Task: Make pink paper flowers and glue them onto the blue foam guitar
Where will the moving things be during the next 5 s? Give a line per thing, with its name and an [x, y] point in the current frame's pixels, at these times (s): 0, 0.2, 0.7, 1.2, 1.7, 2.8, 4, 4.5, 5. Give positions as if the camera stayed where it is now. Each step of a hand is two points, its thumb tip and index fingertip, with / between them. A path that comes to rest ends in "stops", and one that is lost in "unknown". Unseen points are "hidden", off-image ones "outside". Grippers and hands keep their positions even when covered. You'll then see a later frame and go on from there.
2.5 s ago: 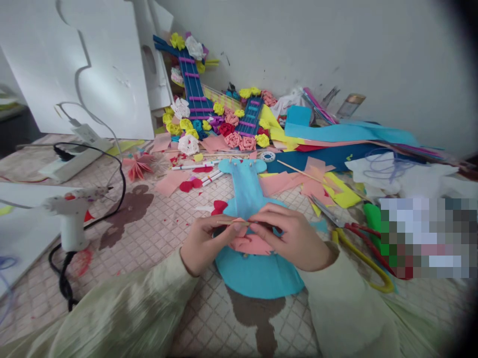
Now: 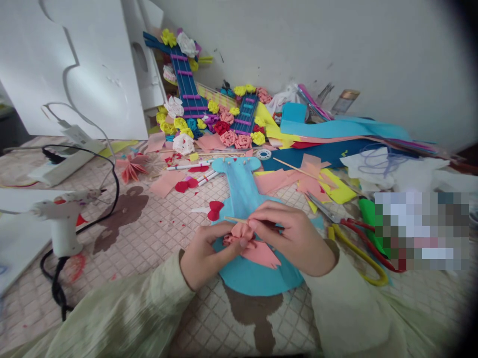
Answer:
pink paper flower: [248, 242] [248, 242] [247, 247] [241, 236] [245, 242] [240, 237] [248, 223] [248, 224] [247, 229]
short wooden stick: [239, 220] [240, 220] [242, 227] [236, 221] [239, 224] [243, 224] [252, 211] [253, 212] [251, 215]
white hot glue gun: [63, 219] [63, 219] [63, 219] [63, 219] [63, 219] [63, 219] [63, 219] [56, 216] [140, 339]
left hand: [248, 242]/[252, 244] [249, 242]/[253, 243] [241, 229]/[246, 240] [245, 238]/[246, 235] [239, 230]/[248, 233] [237, 228]/[244, 223] [184, 247]/[188, 219] [87, 221]/[69, 239] [150, 308]/[154, 279]
right hand: [254, 223]/[248, 233] [251, 223]/[246, 228] [245, 230]/[245, 229] [249, 225]/[244, 229] [248, 230]/[246, 233] [249, 226]/[242, 228] [255, 214]/[249, 214] [256, 215]/[247, 216] [255, 218]/[247, 222]

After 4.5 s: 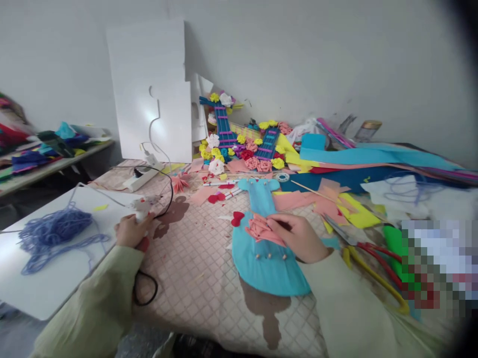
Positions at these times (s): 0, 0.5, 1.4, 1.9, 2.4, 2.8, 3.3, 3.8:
white hot glue gun: [142, 209] [194, 275] [238, 270] [237, 270] [239, 270] [238, 269] [234, 268] [233, 266]
left hand: [155, 215]/[145, 225] [197, 263]/[200, 248] [211, 267]/[227, 260] [209, 270]/[227, 262] [211, 268]/[227, 264] [215, 264]/[226, 264] [213, 265]/[223, 262] [213, 262]/[222, 259]

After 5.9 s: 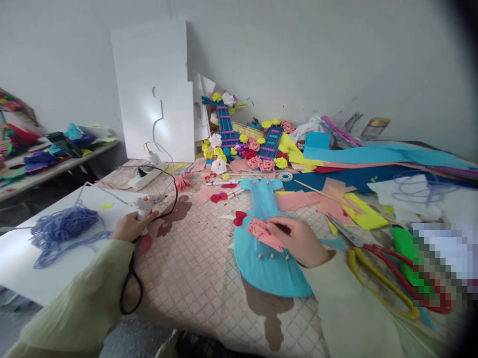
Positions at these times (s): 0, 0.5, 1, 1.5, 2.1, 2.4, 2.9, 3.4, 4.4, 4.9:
pink paper flower: [264, 233] [264, 236] [266, 235] [259, 232] [260, 235] [260, 234] [256, 232] [253, 231] [251, 226] [245, 217]
short wooden stick: [266, 223] [264, 224] [269, 224] [262, 224] [258, 225] [258, 225] [257, 225] [254, 224] [259, 224] [262, 217]
left hand: [160, 212]/[145, 227] [157, 244]/[163, 239] [265, 239]/[266, 230] [261, 238]/[265, 229] [260, 236]/[265, 231] [261, 238]/[265, 230] [260, 237]/[265, 233] [257, 235]/[262, 231] [253, 227]/[257, 224] [242, 218]/[246, 215]

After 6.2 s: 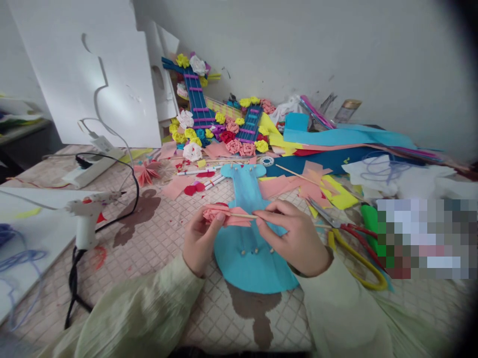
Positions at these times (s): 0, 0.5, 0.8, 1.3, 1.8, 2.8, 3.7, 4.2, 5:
pink paper flower: [226, 215] [227, 215] [228, 216] [231, 221] [231, 223] [218, 206] [247, 198] [243, 205] [245, 210]
short wooden stick: [247, 216] [246, 217] [252, 214] [246, 219] [242, 221] [261, 195] [265, 174] [297, 181] [287, 190]
left hand: [222, 214]/[226, 212] [225, 215]/[229, 212] [225, 216]/[229, 214] [229, 218]/[232, 215] [231, 219]/[234, 219] [212, 207]/[219, 204] [256, 204]/[250, 186] [246, 211]/[242, 190] [248, 215]/[246, 199]
right hand: [261, 220]/[251, 216] [259, 221]/[251, 216] [260, 218]/[256, 218] [259, 221]/[250, 222] [257, 223]/[247, 224] [266, 210]/[262, 201] [255, 190]/[249, 182] [265, 191]/[262, 187] [268, 191]/[264, 193]

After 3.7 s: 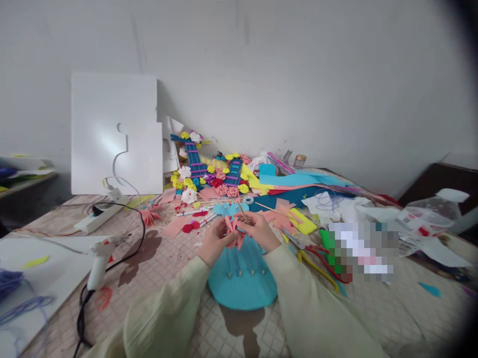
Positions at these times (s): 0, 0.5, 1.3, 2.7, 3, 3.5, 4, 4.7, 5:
pink paper flower: [232, 229] [230, 234] [231, 237] [225, 237] [230, 237] [232, 238] [223, 235] [219, 237] [219, 238]
short wooden stick: [243, 211] [263, 214] [258, 221] [270, 212] [251, 230] [251, 229] [256, 225] [237, 235] [237, 235]
left hand: [238, 232]/[234, 220] [232, 238]/[229, 223] [233, 240]/[232, 229] [224, 241]/[228, 229] [234, 247]/[234, 232] [233, 246]/[233, 230] [222, 232]/[229, 226] [221, 232]/[229, 228] [222, 233]/[227, 230]
right hand: [237, 222]/[233, 218] [244, 223]/[242, 220] [245, 222]/[244, 224] [255, 220]/[258, 215] [236, 241]/[237, 238] [237, 237]/[236, 238] [257, 221]/[251, 225] [246, 235]/[243, 235] [245, 236]/[243, 234]

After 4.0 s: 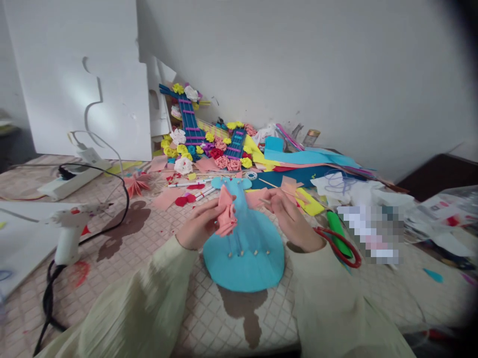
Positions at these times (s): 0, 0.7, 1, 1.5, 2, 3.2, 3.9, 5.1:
short wooden stick: [268, 202] [241, 212] [241, 213] [239, 215] [239, 217] [238, 223] [236, 227] [239, 223]
left hand: [225, 208]/[234, 202] [222, 207]/[231, 203] [223, 209]/[229, 206] [222, 209]/[225, 208] [223, 208]/[227, 208] [231, 217]/[233, 213] [232, 221]/[235, 216] [230, 217]/[230, 215]
right hand: [271, 197]/[260, 201] [253, 213]/[248, 212] [251, 213]/[249, 211] [249, 215]/[249, 213] [248, 218]/[249, 218] [250, 224]/[247, 223] [250, 227]/[245, 227] [250, 227]/[246, 227]

